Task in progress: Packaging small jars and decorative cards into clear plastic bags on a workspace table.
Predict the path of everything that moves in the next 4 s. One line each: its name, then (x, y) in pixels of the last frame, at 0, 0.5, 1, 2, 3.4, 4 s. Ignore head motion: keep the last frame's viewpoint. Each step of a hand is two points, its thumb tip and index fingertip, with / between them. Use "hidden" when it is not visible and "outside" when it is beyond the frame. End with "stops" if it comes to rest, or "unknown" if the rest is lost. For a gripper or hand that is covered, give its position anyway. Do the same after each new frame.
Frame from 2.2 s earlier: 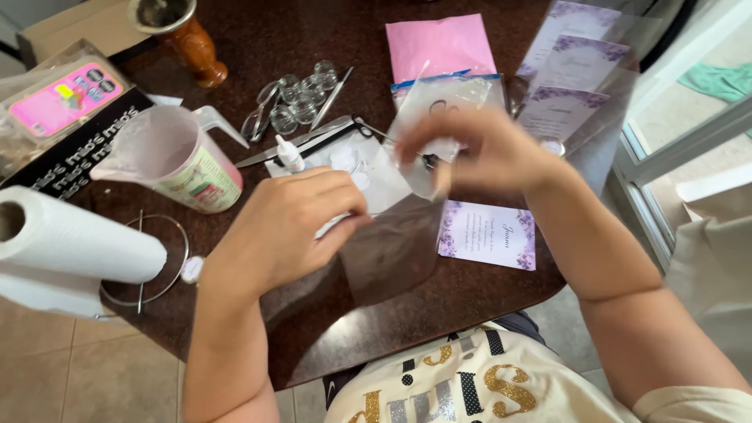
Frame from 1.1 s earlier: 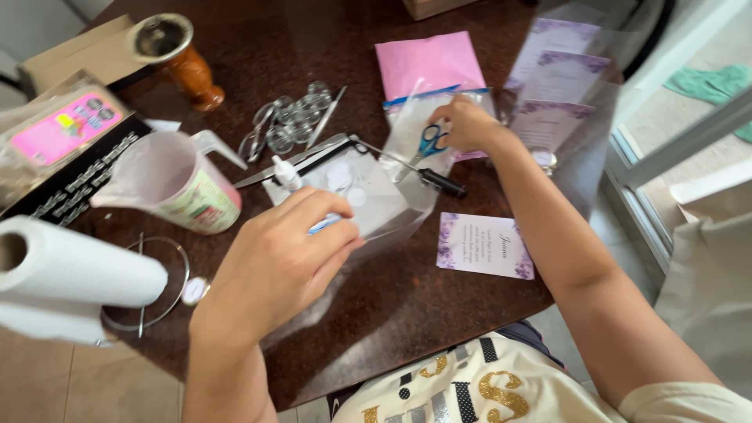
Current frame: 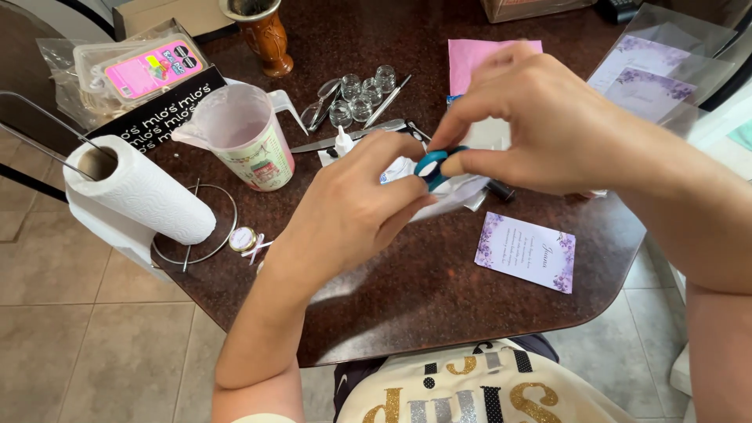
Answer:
blue-handled scissors: (432, 168) (429, 149) (458, 165) (489, 54) (475, 128) (475, 128)
clear plastic bag: (452, 197) (433, 151) (421, 162) (404, 256) (356, 418) (416, 265)
small pink jar with gold lid and bow: hidden hidden hidden hidden (280, 279) (373, 224)
left hand: (436, 192)/(412, 188) (412, 173)/(412, 152) (388, 161)/(396, 153) (374, 266)/(364, 268) outside (397, 252)/(371, 204)
right hand: (436, 167)/(435, 155) (449, 134)/(446, 116) (464, 152)/(461, 145) (533, 47)/(534, 47) (265, 273)/(271, 268) (403, 243)/(351, 208)

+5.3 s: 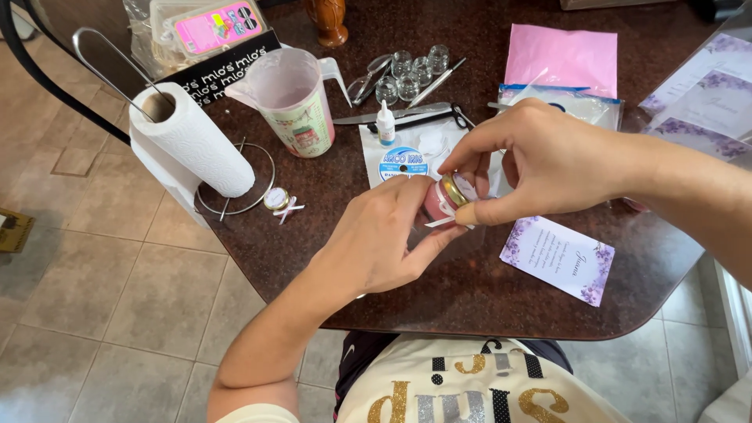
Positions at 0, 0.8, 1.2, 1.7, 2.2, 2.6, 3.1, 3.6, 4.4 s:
clear plastic bag: (452, 241) (463, 197) (463, 184) (473, 188) (477, 194) (463, 272) (445, 255) (437, 242) (444, 245)
small pink jar with gold lid and bow: (448, 199) (467, 166) (468, 156) (474, 169) (477, 176) (479, 233) (460, 208) (451, 203) (435, 206)
left hand: (457, 231)/(427, 209) (429, 190)/(447, 184) (422, 194)/(421, 210) (457, 218)/(456, 200) (460, 207)/(464, 205) (486, 218)/(471, 217) (464, 197)/(447, 154) (414, 159)/(428, 173) (441, 210)/(442, 199)
right hand: (465, 222)/(446, 180) (489, 175)/(466, 150) (474, 174)/(485, 151) (492, 190)/(480, 153) (493, 192)/(527, 176) (498, 246)/(477, 215) (475, 222)/(466, 206) (464, 205)/(463, 186) (458, 214)/(445, 181)

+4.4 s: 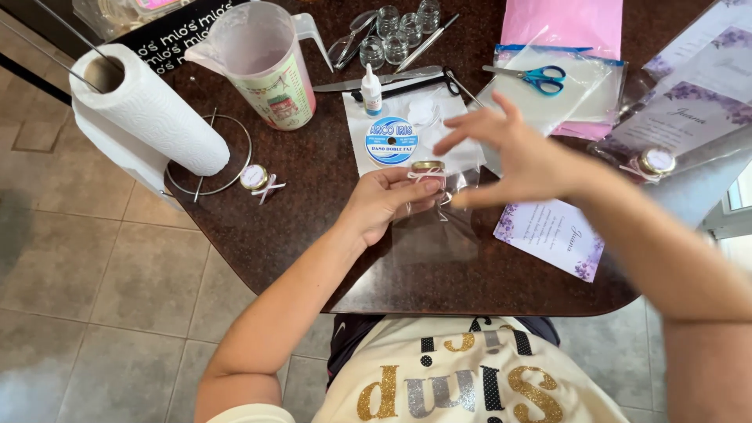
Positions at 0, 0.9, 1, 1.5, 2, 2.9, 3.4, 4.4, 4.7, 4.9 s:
clear plastic bag: (437, 223) (431, 215) (431, 217) (444, 215) (440, 219) (446, 215) (445, 217) (452, 180) (457, 191) (459, 180)
small pink jar with gold lid and bow: (427, 182) (429, 181) (433, 186) (447, 193) (439, 201) (438, 219) (440, 222) (450, 213) (452, 223) (458, 217)
left hand: (433, 186)/(434, 174) (437, 190)/(429, 171) (438, 191)/(432, 175) (431, 175)/(446, 185) (426, 178)/(439, 184) (444, 198)/(448, 180) (446, 251)/(445, 190) (450, 247)/(436, 202) (450, 247)/(440, 214) (455, 242)/(444, 213)
right hand: (452, 191)/(438, 154) (441, 192)/(451, 171) (453, 172)/(460, 176) (475, 134)/(470, 155) (455, 146)/(452, 169) (464, 156)/(466, 179) (448, 174)/(456, 188) (484, 206)/(490, 183) (470, 228)/(459, 202) (459, 241)/(459, 201)

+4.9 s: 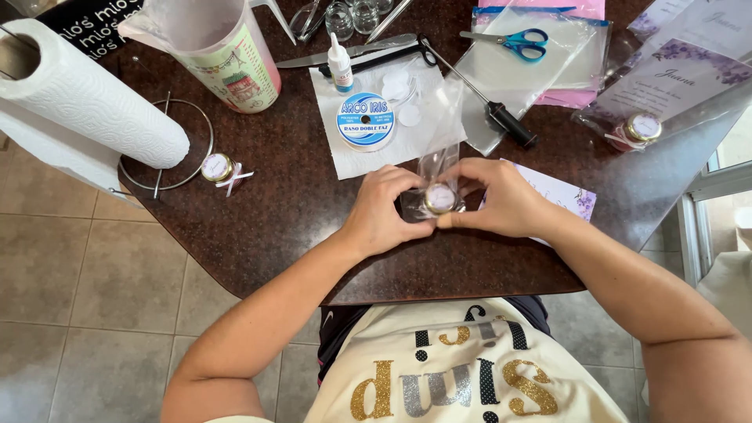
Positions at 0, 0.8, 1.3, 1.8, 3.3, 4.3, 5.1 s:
clear plastic bag: (439, 159) (456, 139) (465, 132) (432, 198) (409, 239) (436, 199) (456, 203)
small pink jar with gold lid and bow: (439, 199) (445, 178) (450, 182) (439, 202) (431, 206) (444, 214) (448, 220)
left hand: (438, 225)/(425, 195) (436, 195)/(425, 171) (436, 191)/(434, 179) (408, 202)/(415, 196) (410, 212)/(421, 196) (437, 249)/(436, 196) (436, 223)/(425, 210)
right hand: (441, 224)/(440, 181) (456, 164)/(438, 168) (453, 164)/(437, 171) (431, 227)/(428, 180) (463, 200)/(470, 202) (444, 182)/(448, 185) (466, 200)/(469, 162)

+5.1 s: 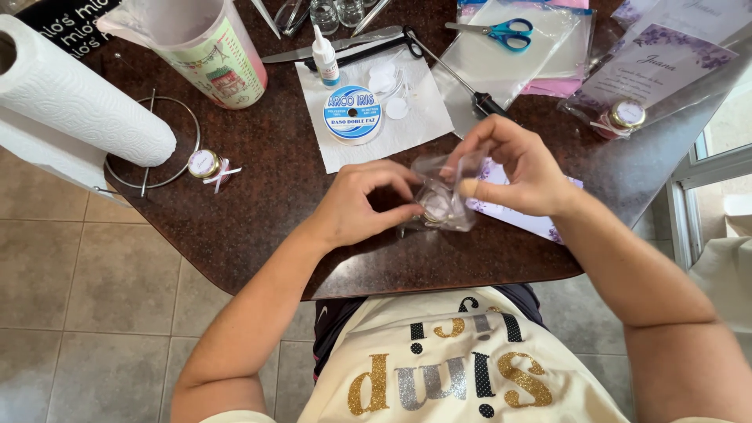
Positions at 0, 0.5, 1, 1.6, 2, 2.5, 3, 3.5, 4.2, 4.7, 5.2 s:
clear plastic bag: (444, 192) (436, 181) (422, 184) (425, 164) (428, 160) (429, 149) (414, 165) (417, 156) stops
small pink jar with gold lid and bow: (437, 208) (430, 204) (431, 203) (420, 182) (419, 183) (428, 184) (422, 186) (413, 181) stops
purple floral card: (517, 211) (517, 211) (517, 211) (517, 211) (517, 211) (517, 211) (517, 211) (536, 188) (577, 167) (646, 124) (612, 195)
left hand: (425, 212)/(415, 199) (407, 226)/(416, 182) (433, 224)/(438, 184) (405, 205)/(405, 156) (388, 199)/(389, 180) (407, 191)/(402, 191) (373, 199)/(377, 194) (435, 259)/(448, 246) (495, 192)/(502, 189) (522, 187)/(517, 177) (509, 232)/(512, 225)
right hand: (455, 189)/(456, 151) (469, 182)/(460, 146) (431, 152)/(446, 140) (451, 143)/(446, 93) (446, 199)/(446, 166) (435, 204)/(442, 175) (426, 196)/(432, 173) (571, 229)/(587, 176) (571, 242)/(592, 165) (704, 182)/(706, 143) (642, 211)/(662, 188)

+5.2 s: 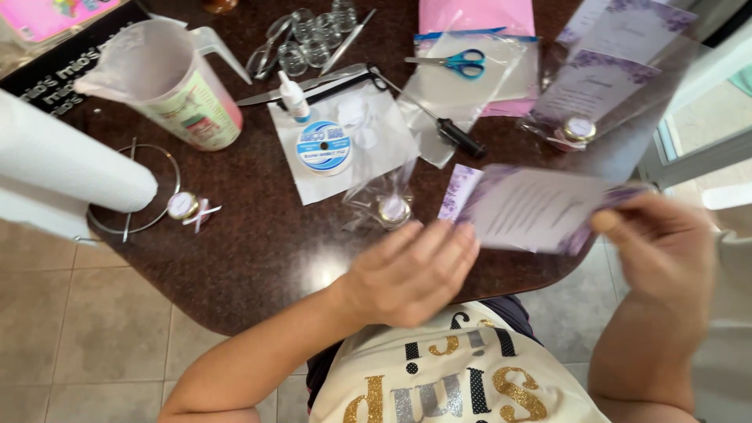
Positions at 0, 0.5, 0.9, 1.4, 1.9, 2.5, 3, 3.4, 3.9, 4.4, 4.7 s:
clear plastic bag: (382, 194) (382, 192) (381, 190) (379, 192) (374, 185) (372, 182) (366, 184) (367, 186) (364, 179) (361, 176) (358, 170)
purple floral card: (546, 211) (434, 87) (424, 110) (363, 136) (347, 166) (344, 171) (333, 181) (327, 179) (329, 170) (328, 173) (318, 174)
left hand: (466, 251)/(467, 244) (360, 181)/(364, 177) (351, 170)/(345, 168) (367, 171)/(356, 152) (374, 166)/(364, 155) (369, 184)/(355, 142) (347, 221)/(330, 173) (339, 211)/(326, 174) (326, 167)/(323, 164) (324, 168)/(323, 165) (317, 167)/(311, 147)
right hand: (600, 219)/(616, 196) (506, 43)/(533, 25) (486, 39)/(488, 43) (416, 90)/(402, 94) (392, 130)/(398, 136) (393, 146)/(389, 143) (385, 143)/(386, 143) (362, 144)/(363, 143) (391, 158)/(365, 132) (411, 121)/(355, 147) (391, 142)/(351, 127)

